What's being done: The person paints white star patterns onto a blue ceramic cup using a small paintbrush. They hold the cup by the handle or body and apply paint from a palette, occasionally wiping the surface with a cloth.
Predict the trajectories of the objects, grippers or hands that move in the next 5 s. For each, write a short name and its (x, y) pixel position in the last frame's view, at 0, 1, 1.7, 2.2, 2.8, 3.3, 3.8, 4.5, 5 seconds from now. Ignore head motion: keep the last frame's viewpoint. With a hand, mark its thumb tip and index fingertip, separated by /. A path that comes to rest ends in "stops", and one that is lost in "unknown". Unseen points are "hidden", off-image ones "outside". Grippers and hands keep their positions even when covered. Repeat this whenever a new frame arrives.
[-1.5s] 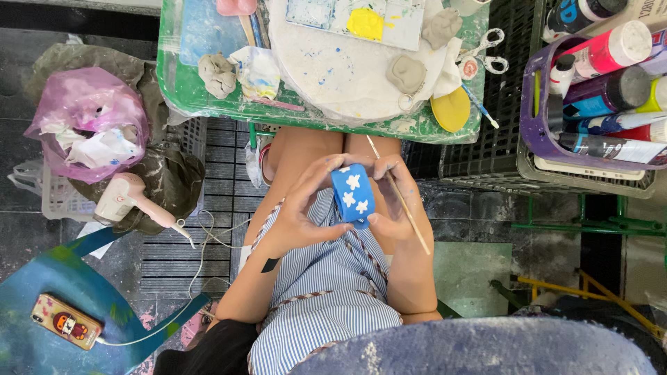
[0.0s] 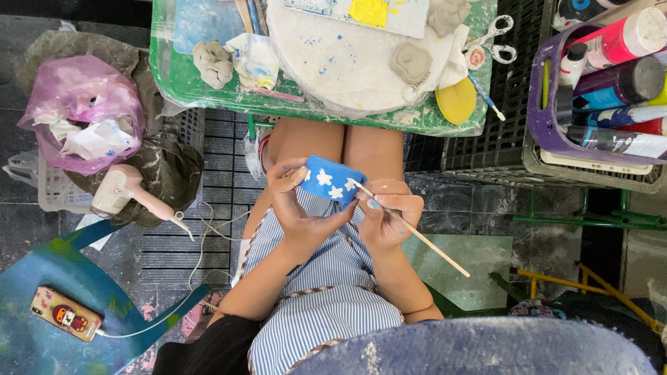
blue ceramic cup with white stars: (331, 180) (329, 179) (328, 179) (327, 177) (328, 179) (336, 171) (342, 185) stops
thin wooden paintbrush: (409, 227) (409, 228) (406, 226) (409, 226) (411, 221) (427, 195) (444, 170) (431, 138) (432, 137)
left hand: (353, 200)/(303, 172) (351, 197)/(299, 170) (350, 198)/(299, 170) (348, 197)/(296, 171) (348, 199)/(299, 170) (345, 203)/(312, 144) (340, 213)/(326, 147) (344, 216)/(329, 151) (345, 217)/(331, 151)
right hand: (371, 200)/(386, 197) (366, 197)/(380, 195) (368, 198)/(382, 197) (367, 201)/(379, 196) (369, 194)/(382, 192) (399, 185)/(399, 185) (392, 177)/(393, 180) (381, 163)/(381, 172) (379, 163)/(379, 173)

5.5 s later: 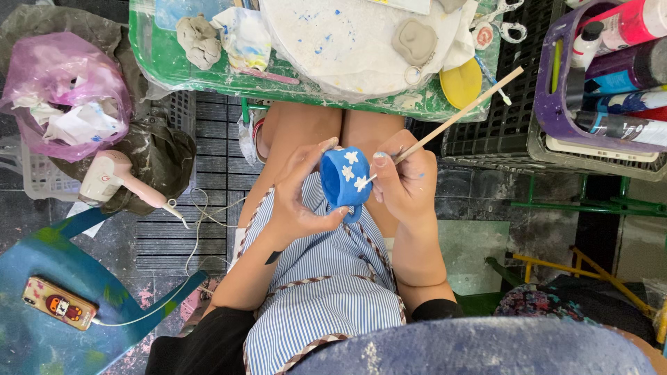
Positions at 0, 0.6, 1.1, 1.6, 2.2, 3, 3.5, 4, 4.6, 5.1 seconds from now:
blue ceramic cup with white stars: (345, 179) (346, 179) (346, 180) (346, 180) (334, 163) (332, 171) (367, 153) (337, 160) (331, 156) (339, 167)
thin wooden paintbrush: (443, 126) (446, 126) (442, 130) (451, 134) (468, 164) (376, 185) (391, 197) (370, 205) (391, 178) (401, 170)
left hand: (346, 209)/(331, 140) (347, 208)/(331, 142) (347, 209)/(332, 143) (348, 209)/(331, 143) (337, 192)/(318, 127) (312, 199)/(320, 113) (342, 181)/(334, 139) (334, 170)/(316, 139) (320, 170)/(306, 135) (337, 180)/(322, 152)
right hand: (380, 154)/(380, 164) (394, 147)/(389, 159) (385, 155)/(385, 166) (385, 154)/(385, 164) (444, 149)/(432, 154) (326, 203)/(360, 156) (352, 155)/(386, 182) (337, 174)/(356, 195) (345, 177)/(382, 163) (362, 178)/(386, 153)

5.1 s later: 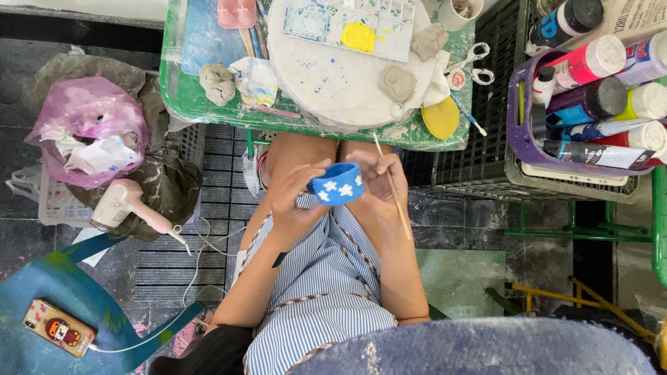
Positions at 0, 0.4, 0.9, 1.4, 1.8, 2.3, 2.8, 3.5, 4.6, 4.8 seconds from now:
blue ceramic cup with white stars: (338, 184) (333, 181) (342, 181) (336, 178) (344, 188) (343, 188) (346, 190) (347, 190) (318, 171) (312, 171)
thin wooden paintbrush: (393, 186) (385, 197) (380, 179) (462, 212) (426, 232) (415, 239) (417, 239) (415, 242) hidden hidden
left hand: (336, 197)/(322, 171) (328, 196)/(321, 168) (338, 196)/(323, 165) (325, 195)/(317, 171) (338, 204)/(326, 183) (337, 207)/(322, 187) (336, 207)/(327, 187) (339, 212)/(328, 191) (314, 191)/(295, 168) (310, 190)/(291, 167)
right hand: (358, 194)/(380, 172) (341, 203)/(372, 182) (349, 190)/(365, 168) (461, 204)/(448, 176) (391, 211)/(396, 204) (371, 212)/(381, 208) (375, 210)/(385, 206) (373, 213)/(383, 208) outside/(383, 4) outside

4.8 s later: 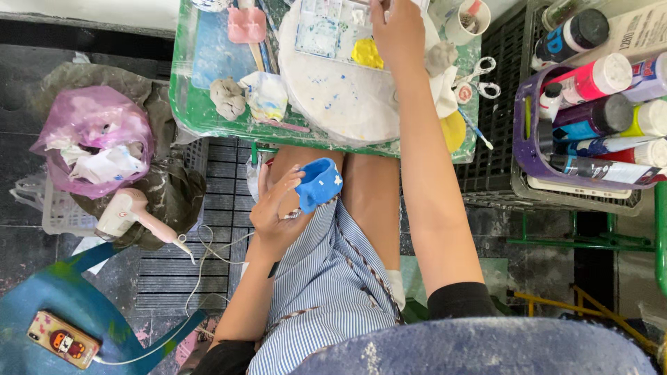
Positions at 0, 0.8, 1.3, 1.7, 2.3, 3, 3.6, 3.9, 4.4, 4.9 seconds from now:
blue ceramic cup with white stars: (319, 182) (335, 192) (345, 200) stops
thin wooden paintbrush: hidden (418, 225) (415, 249) (414, 251) (415, 255) (419, 257) (417, 256) (423, 252) (436, 219) (437, 218)
left hand: (316, 201)/(299, 179) (330, 210)/(315, 192) (337, 220)/(324, 201) stops
right hand: (374, 2)/(382, 10) (380, 210)/(388, 207) (378, 223)/(386, 218) (375, 226)/(385, 219) (375, 225)/(385, 219) (378, 224)/(387, 222) (376, 227)/(387, 221) (379, 229)/(390, 222) (392, 210)/(393, 210) (389, 208)/(393, 207)

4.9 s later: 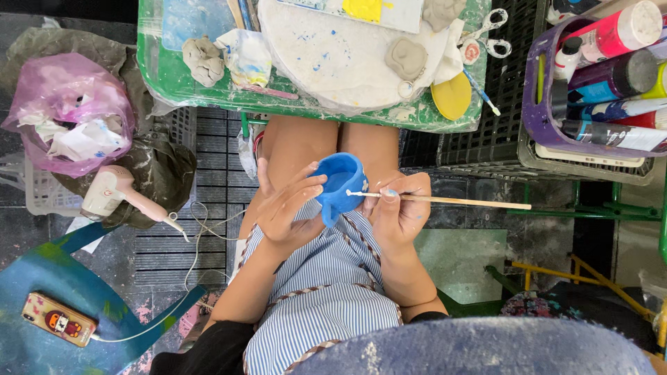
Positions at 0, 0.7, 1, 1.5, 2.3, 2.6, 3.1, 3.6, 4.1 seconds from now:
blue ceramic cup with white stars: (340, 182) (342, 183) (343, 182) (341, 181) (347, 182) (350, 194) (339, 186) stops
thin wooden paintbrush: (440, 200) (445, 198) (441, 202) (442, 202) (397, 198) (401, 199) (456, 210) (435, 205) (435, 204)
left hand: (335, 203)/(317, 188) (340, 204)/(319, 189) (339, 203)/(316, 185) (340, 205)/(315, 187) (358, 217)/(322, 173) (358, 220)/(333, 159) (355, 206)/(299, 153) (357, 203)/(310, 160) (358, 205)/(313, 159)
right hand: (388, 190)/(392, 188) (392, 184)/(396, 183) (389, 194)/(392, 190) (392, 189)/(395, 186) (352, 205)/(381, 173) (356, 218)/(381, 178) (440, 197)/(405, 176) (379, 203)/(381, 199) (379, 197)/(380, 194)

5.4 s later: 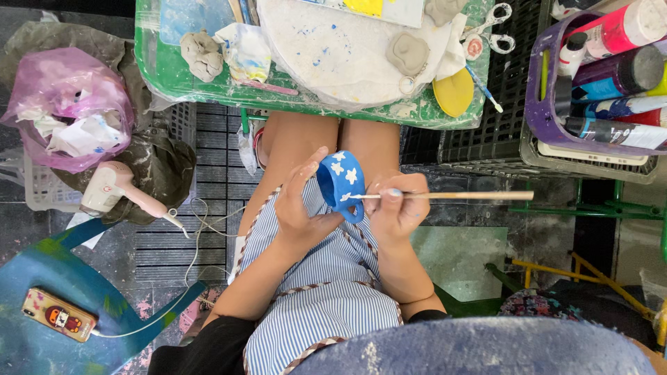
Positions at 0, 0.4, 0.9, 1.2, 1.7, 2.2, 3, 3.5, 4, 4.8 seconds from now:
thin wooden paintbrush: (441, 196) (428, 212) (423, 214) (425, 214) (430, 218) (394, 254) (395, 252) (442, 180) (430, 173) (434, 181)
right hand: (392, 190)/(389, 188) (393, 207)/(382, 200) (382, 205)/(377, 197) (382, 200)/(376, 196) (394, 209)/(391, 201) (355, 225)/(370, 219) (356, 221)/(369, 217) (389, 183)/(387, 189) (372, 178)/(375, 187) (373, 179)/(376, 185)

